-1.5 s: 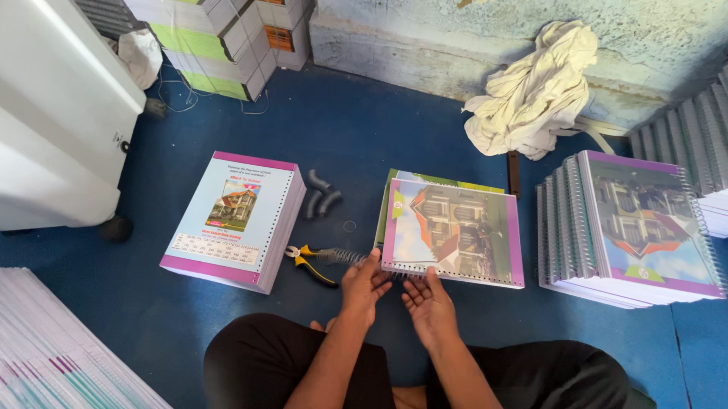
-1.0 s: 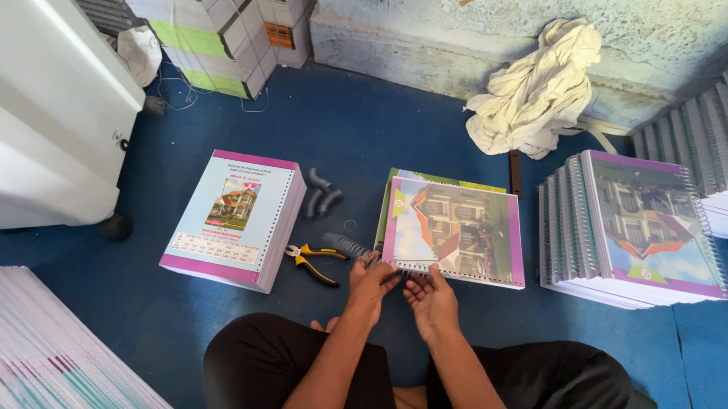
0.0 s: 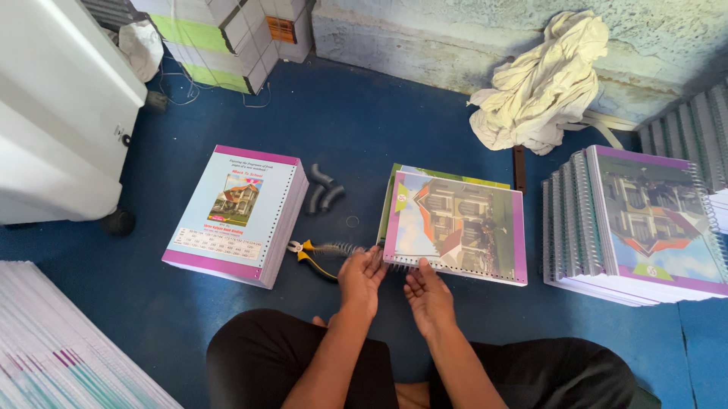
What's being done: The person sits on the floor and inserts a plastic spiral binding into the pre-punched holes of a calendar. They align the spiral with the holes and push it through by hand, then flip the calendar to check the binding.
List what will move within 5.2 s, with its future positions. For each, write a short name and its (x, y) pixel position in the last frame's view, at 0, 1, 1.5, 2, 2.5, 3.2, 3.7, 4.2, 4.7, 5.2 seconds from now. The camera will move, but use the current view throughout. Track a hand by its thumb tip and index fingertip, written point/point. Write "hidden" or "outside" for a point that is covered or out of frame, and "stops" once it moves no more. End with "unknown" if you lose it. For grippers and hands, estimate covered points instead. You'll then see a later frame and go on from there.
left hand: (367, 251)/(364, 247) (381, 257)/(374, 249) (386, 243)/(382, 256) (375, 238)/(379, 247) (385, 249)/(379, 246) (381, 246)/(384, 255) (393, 252)/(387, 262) (390, 259)/(391, 250) (388, 248)/(392, 255) (391, 258)/(390, 252)
right hand: (424, 261)/(420, 268) (419, 260)/(413, 265) (426, 265)/(425, 260) (457, 261)/(447, 262) (457, 257)/(446, 260) (425, 272)/(428, 267) (429, 265)/(424, 268) (433, 261)/(424, 267) (439, 264)/(424, 264) (440, 260)/(421, 271)

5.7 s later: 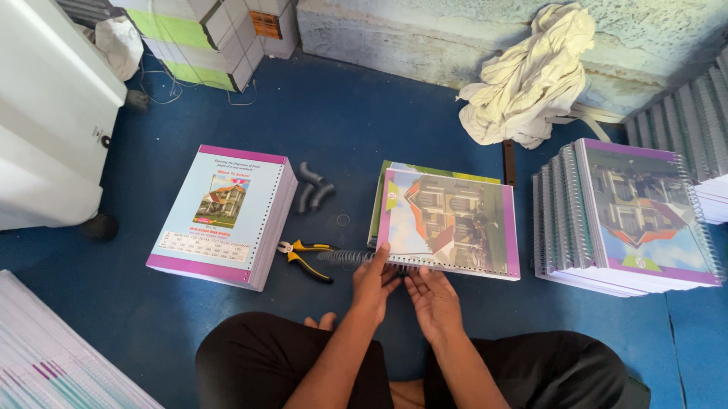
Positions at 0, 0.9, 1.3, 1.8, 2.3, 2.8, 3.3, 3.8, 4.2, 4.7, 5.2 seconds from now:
left hand: (384, 248)/(389, 254) (379, 247)/(388, 249) (390, 252)/(386, 261) (387, 254)/(390, 249) (391, 247)/(388, 261) (394, 259)/(394, 257) (391, 252)/(395, 259) (397, 256)/(396, 265) (386, 253)/(396, 255) (387, 247)/(383, 259) (388, 262)/(384, 252)
right hand: (425, 267)/(428, 272) (419, 264)/(419, 262) (426, 259)/(415, 261) (418, 259)/(412, 264) (421, 267)/(419, 260) (425, 254)/(414, 268) (427, 264)/(428, 269) (425, 267)/(424, 263) (427, 265)/(427, 269) (445, 264)/(428, 264) (443, 262)/(425, 268)

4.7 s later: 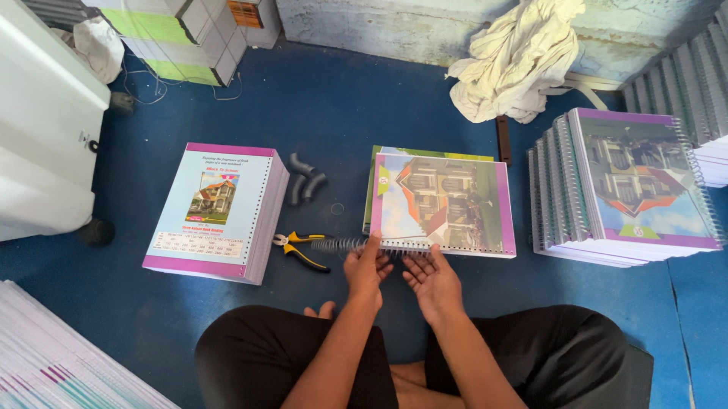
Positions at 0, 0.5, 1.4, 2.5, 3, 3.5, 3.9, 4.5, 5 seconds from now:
left hand: (377, 234)/(374, 246) (378, 248)/(375, 239) (382, 248)/(373, 243) (387, 236)/(384, 248) (392, 244)/(389, 247) (389, 244)/(390, 245) (392, 239)/(391, 251) (389, 248)/(388, 243) (385, 238)/(391, 249)
right hand: (436, 246)/(420, 248) (435, 245)/(417, 252) (424, 237)/(416, 250) (415, 252)/(419, 249) (421, 241)/(414, 249) (422, 246)/(421, 251) (440, 245)/(426, 248) (441, 241)/(425, 253) (430, 249)/(432, 257)

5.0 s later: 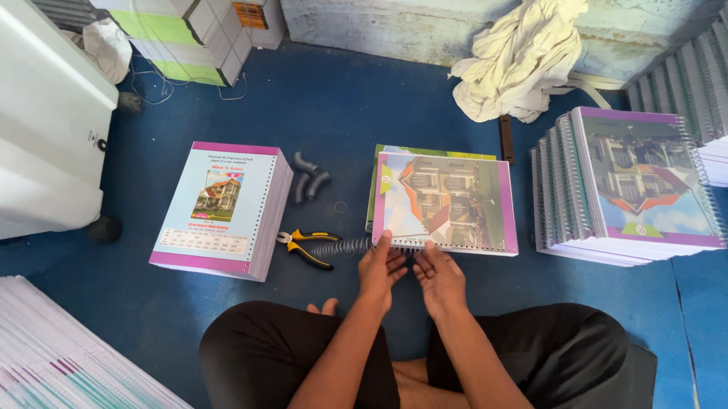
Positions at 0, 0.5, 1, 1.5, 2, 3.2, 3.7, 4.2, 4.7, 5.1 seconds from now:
left hand: (387, 236)/(393, 246) (387, 235)/(387, 245) (386, 246)/(385, 240) (378, 234)/(389, 243) (384, 234)/(382, 250) (389, 236)/(388, 241) (388, 233)/(382, 245) (380, 238)/(381, 234) (374, 234)/(381, 233) (380, 235)/(377, 242)
right hand: (431, 246)/(434, 254) (420, 249)/(421, 242) (427, 239)/(421, 251) (421, 246)/(423, 246) (422, 248)/(420, 246) (448, 243)/(427, 247) (433, 243)/(431, 239) (431, 235)/(423, 246) (422, 242)/(424, 241) (426, 237)/(416, 241)

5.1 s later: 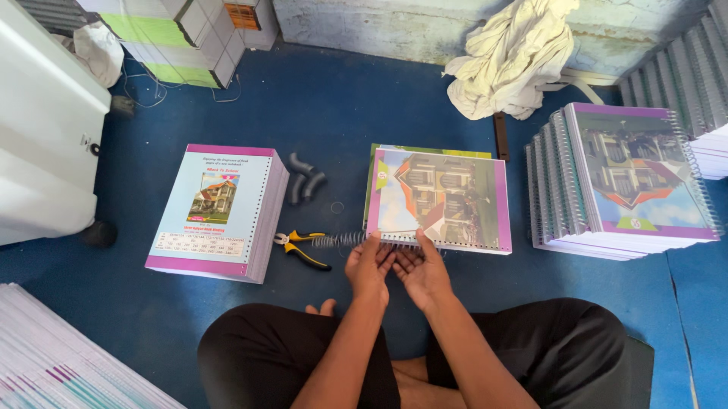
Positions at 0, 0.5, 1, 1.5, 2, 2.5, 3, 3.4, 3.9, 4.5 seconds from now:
right hand: (421, 235)/(412, 240) (413, 236)/(412, 245) (412, 244)/(415, 240) (415, 240)/(411, 241) (423, 234)/(415, 248) (443, 237)/(428, 240) (448, 234)/(427, 246) (424, 242)/(426, 242) (423, 240)/(418, 235) (424, 237)/(416, 238)

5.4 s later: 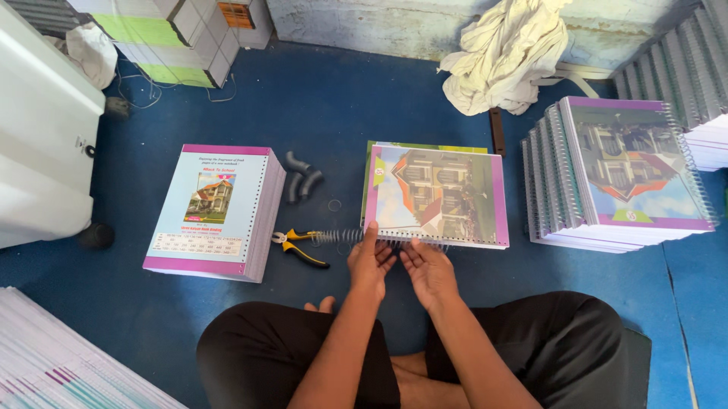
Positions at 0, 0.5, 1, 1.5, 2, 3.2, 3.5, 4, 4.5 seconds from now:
right hand: (417, 241)/(418, 236) (444, 235)/(433, 235) (435, 235)/(425, 235) (430, 230)/(421, 244) (418, 239)/(420, 240) (432, 233)/(424, 234) (456, 240)/(440, 234) stops

